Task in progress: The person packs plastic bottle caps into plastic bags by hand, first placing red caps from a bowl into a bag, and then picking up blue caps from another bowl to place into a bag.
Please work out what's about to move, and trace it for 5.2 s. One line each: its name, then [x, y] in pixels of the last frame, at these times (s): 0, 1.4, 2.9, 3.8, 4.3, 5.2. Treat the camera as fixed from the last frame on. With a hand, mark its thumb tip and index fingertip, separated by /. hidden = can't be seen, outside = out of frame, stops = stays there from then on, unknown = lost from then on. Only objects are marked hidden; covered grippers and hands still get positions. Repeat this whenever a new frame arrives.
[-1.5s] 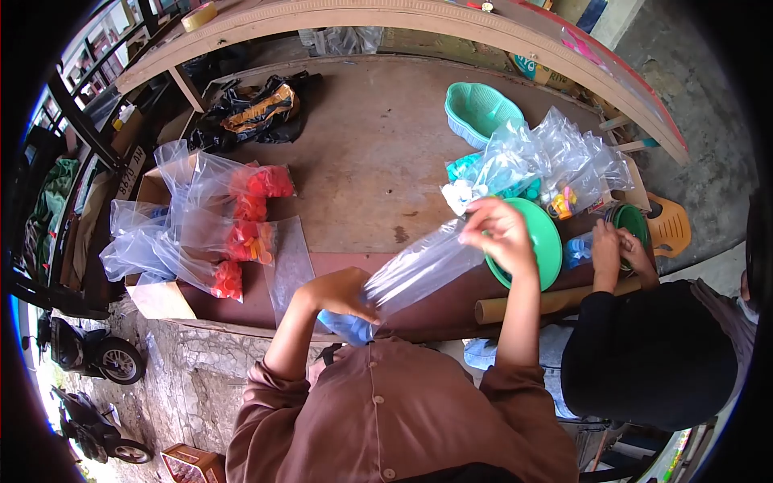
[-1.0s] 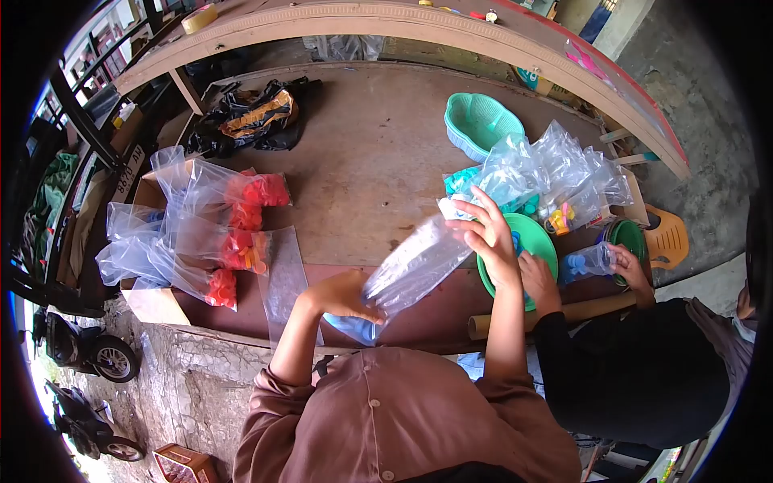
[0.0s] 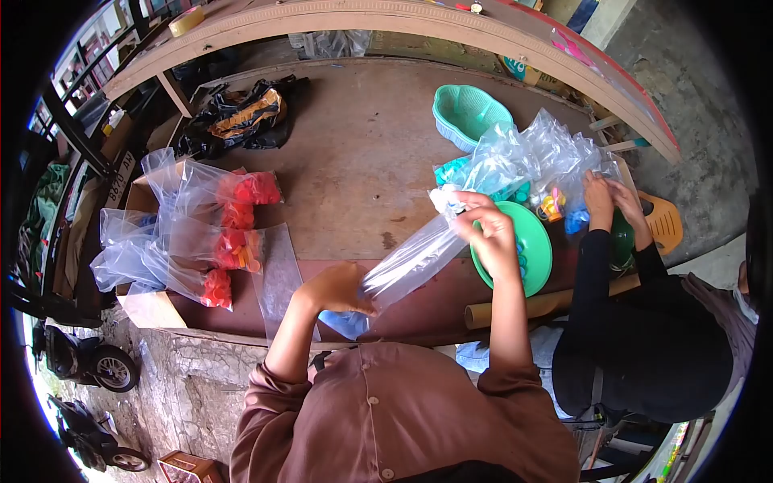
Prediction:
clear plastic bag of blue caps: [393, 275] [396, 261] [423, 196] [458, 178] stops
left hand: [372, 313]/[360, 294] [375, 223]/[391, 225] [398, 272]/[385, 238] [289, 328]/[283, 317] [196, 342]/[195, 336] [142, 309]/[135, 318]
right hand: [454, 226]/[456, 222] [417, 330]/[414, 306] [432, 181]/[409, 187] [373, 287]/[381, 260] [443, 188]/[462, 196] [373, 252]/[387, 237]

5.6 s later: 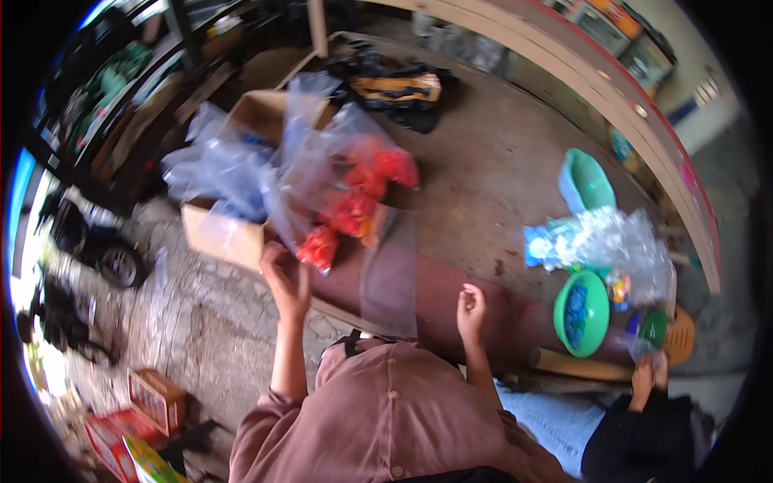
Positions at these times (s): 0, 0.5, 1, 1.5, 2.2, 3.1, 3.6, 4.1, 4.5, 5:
clear plastic bag of blue caps: [570, 239] [571, 240] [543, 255] [540, 229] [540, 294] [546, 299] stops
left hand: [307, 267]/[283, 254] [457, 320]/[456, 305] [562, 280]/[552, 270] [588, 245]/[584, 240] [570, 296]/[570, 294] [575, 298]/[573, 297] stops
right hand: [465, 292]/[468, 284] [606, 253]/[628, 247] [553, 291]/[560, 285] [563, 272]/[585, 252] [560, 292]/[564, 290] [556, 314]/[563, 305] [586, 312]/[590, 306] [594, 304]/[595, 299] [554, 313]/[559, 309] [601, 310]/[605, 301]

